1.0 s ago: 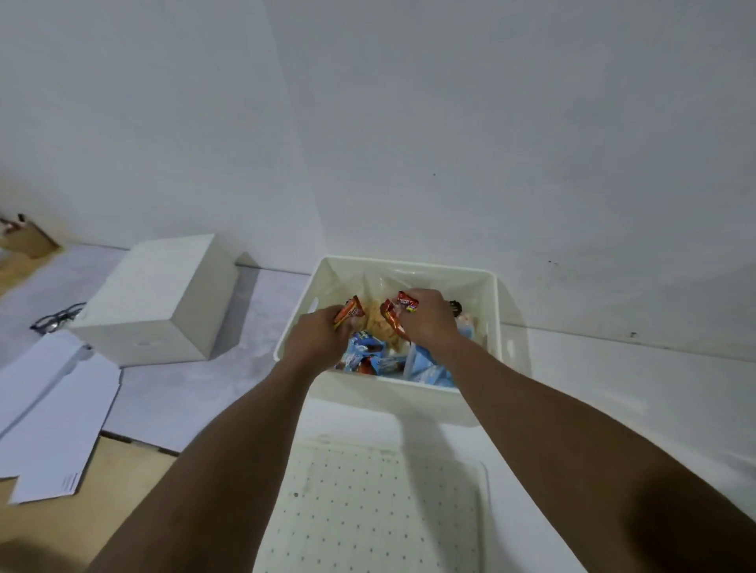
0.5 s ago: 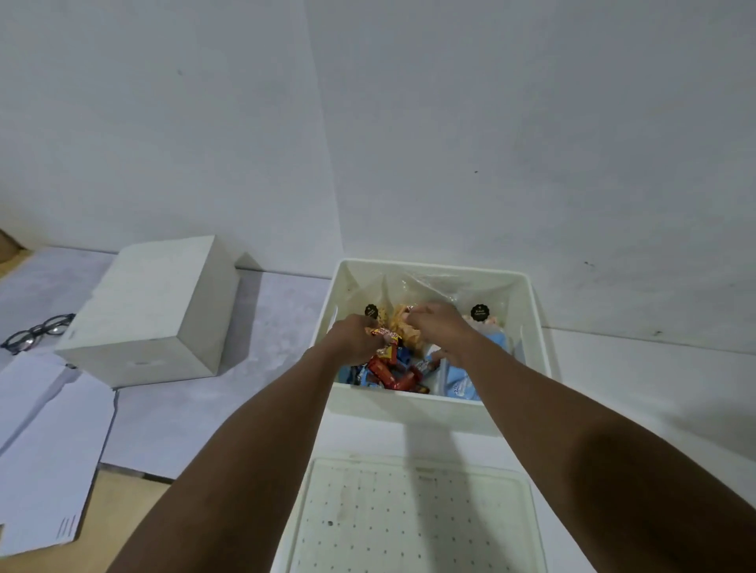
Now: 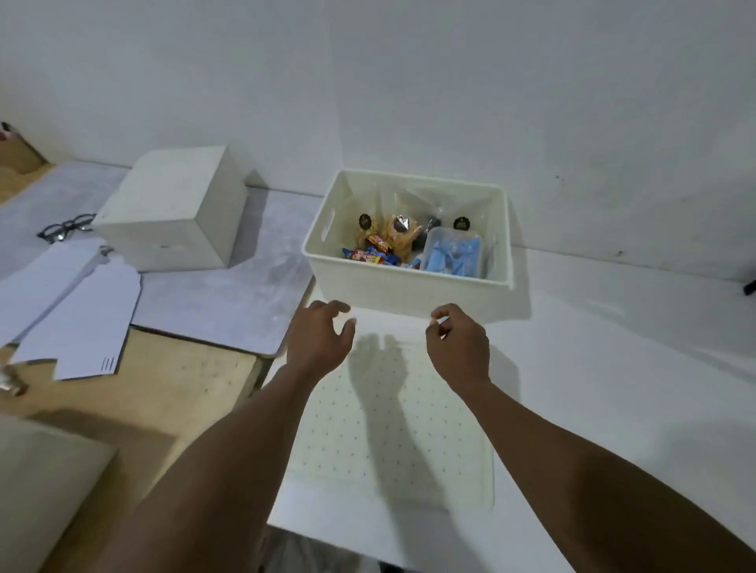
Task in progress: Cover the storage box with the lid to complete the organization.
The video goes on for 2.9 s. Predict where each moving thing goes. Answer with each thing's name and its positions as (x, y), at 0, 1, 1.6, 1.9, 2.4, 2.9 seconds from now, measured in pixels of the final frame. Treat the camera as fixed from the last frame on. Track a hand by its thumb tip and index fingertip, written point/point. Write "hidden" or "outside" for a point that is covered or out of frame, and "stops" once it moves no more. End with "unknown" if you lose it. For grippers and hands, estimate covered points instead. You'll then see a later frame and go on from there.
white perforated lid: (392, 419) (402, 323) (406, 235) (409, 238) (419, 238) (417, 243)
left hand: (354, 321)/(348, 310) (343, 413)/(291, 343) (357, 248)/(322, 215) (357, 234)/(324, 208) (368, 238)/(337, 211) (365, 245)/(334, 219)
right hand: (434, 326)/(432, 320) (490, 382)/(515, 355) (469, 245)/(487, 232) (459, 242)/(480, 232) (475, 244)/(496, 234) (476, 254)/(499, 246)

